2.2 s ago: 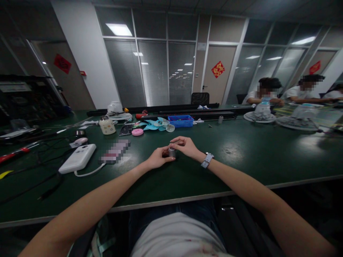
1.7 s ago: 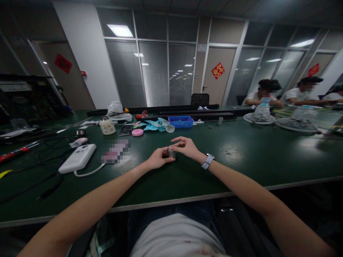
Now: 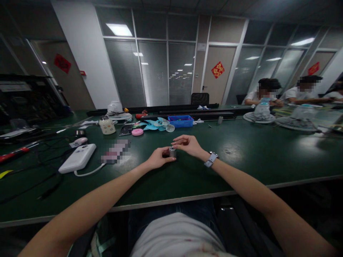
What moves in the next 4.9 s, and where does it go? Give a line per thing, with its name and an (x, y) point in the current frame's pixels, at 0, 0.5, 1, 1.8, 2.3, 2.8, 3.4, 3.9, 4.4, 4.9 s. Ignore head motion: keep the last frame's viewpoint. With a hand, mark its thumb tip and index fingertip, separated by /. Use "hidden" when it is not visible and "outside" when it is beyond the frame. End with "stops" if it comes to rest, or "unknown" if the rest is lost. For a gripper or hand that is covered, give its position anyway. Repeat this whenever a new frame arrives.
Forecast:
right hand: (175, 147)/(173, 141) (172, 149)/(171, 143) (174, 152)/(171, 143) (177, 145)/(176, 138) (189, 155)/(184, 149) (180, 147)/(179, 141) (172, 149)/(170, 143) (172, 149)/(171, 142) (173, 143)/(173, 139) (189, 157)/(184, 151)

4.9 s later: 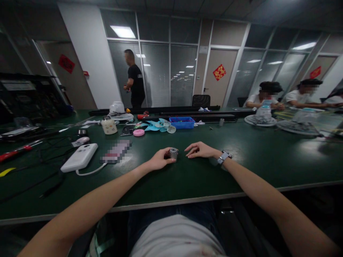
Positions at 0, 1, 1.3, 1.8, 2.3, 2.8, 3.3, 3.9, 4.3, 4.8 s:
right hand: (190, 159)/(185, 152) (173, 149)/(172, 144) (174, 150)/(172, 143) (175, 147)/(174, 142) (172, 150)/(171, 144) (187, 157)/(183, 151) (189, 161)/(183, 152) (179, 146)/(178, 139) (174, 150)/(172, 144) (174, 150)/(172, 144)

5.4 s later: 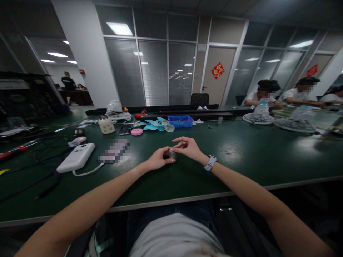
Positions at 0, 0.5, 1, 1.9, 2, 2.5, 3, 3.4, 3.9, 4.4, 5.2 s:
right hand: (173, 151)/(172, 142) (172, 147)/(171, 141) (185, 157)/(181, 151) (171, 149)/(170, 145) (171, 149)/(171, 145) (171, 150)/(171, 144) (173, 148)/(172, 145) (172, 149)/(172, 144) (173, 150)/(172, 144) (172, 149)/(172, 144) (185, 157)/(181, 151)

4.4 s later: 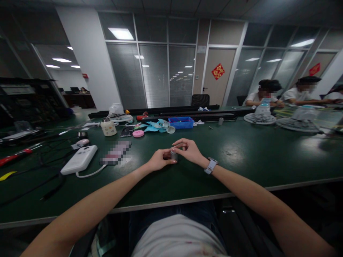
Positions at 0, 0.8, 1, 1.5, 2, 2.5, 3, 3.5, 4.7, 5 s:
right hand: (173, 150)/(173, 145) (186, 159)/(182, 152) (186, 157)/(182, 152) (173, 150)/(172, 145) (173, 151)/(174, 147) (173, 151)/(174, 147) (173, 149)/(173, 144) (184, 157)/(182, 153) (175, 151)/(174, 145) (172, 152)/(170, 146)

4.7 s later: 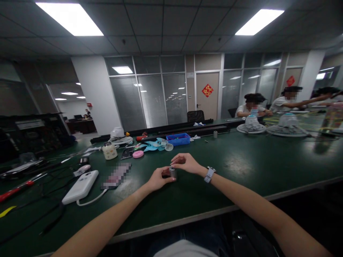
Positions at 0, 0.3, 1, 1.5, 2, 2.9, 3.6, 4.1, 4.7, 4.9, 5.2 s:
right hand: (173, 167)/(172, 162) (169, 169)/(168, 163) (171, 167)/(171, 163) (170, 169)/(171, 164) (170, 168)/(171, 163) (180, 166)/(180, 160) (186, 173)/(183, 169) (170, 168)/(170, 164) (169, 169)/(170, 163) (171, 169)/(169, 163) (173, 165)/(175, 159)

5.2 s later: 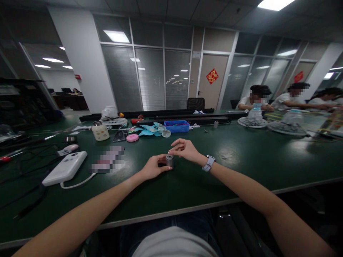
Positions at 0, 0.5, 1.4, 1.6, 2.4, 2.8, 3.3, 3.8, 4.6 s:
right hand: (171, 154)/(173, 147) (188, 165)/(186, 161) (169, 156)/(171, 154) (168, 156)/(171, 154) (168, 157)/(173, 156) (165, 158)/(171, 155) (167, 157)/(170, 154) (184, 156)/(186, 150) (186, 162)/(184, 160)

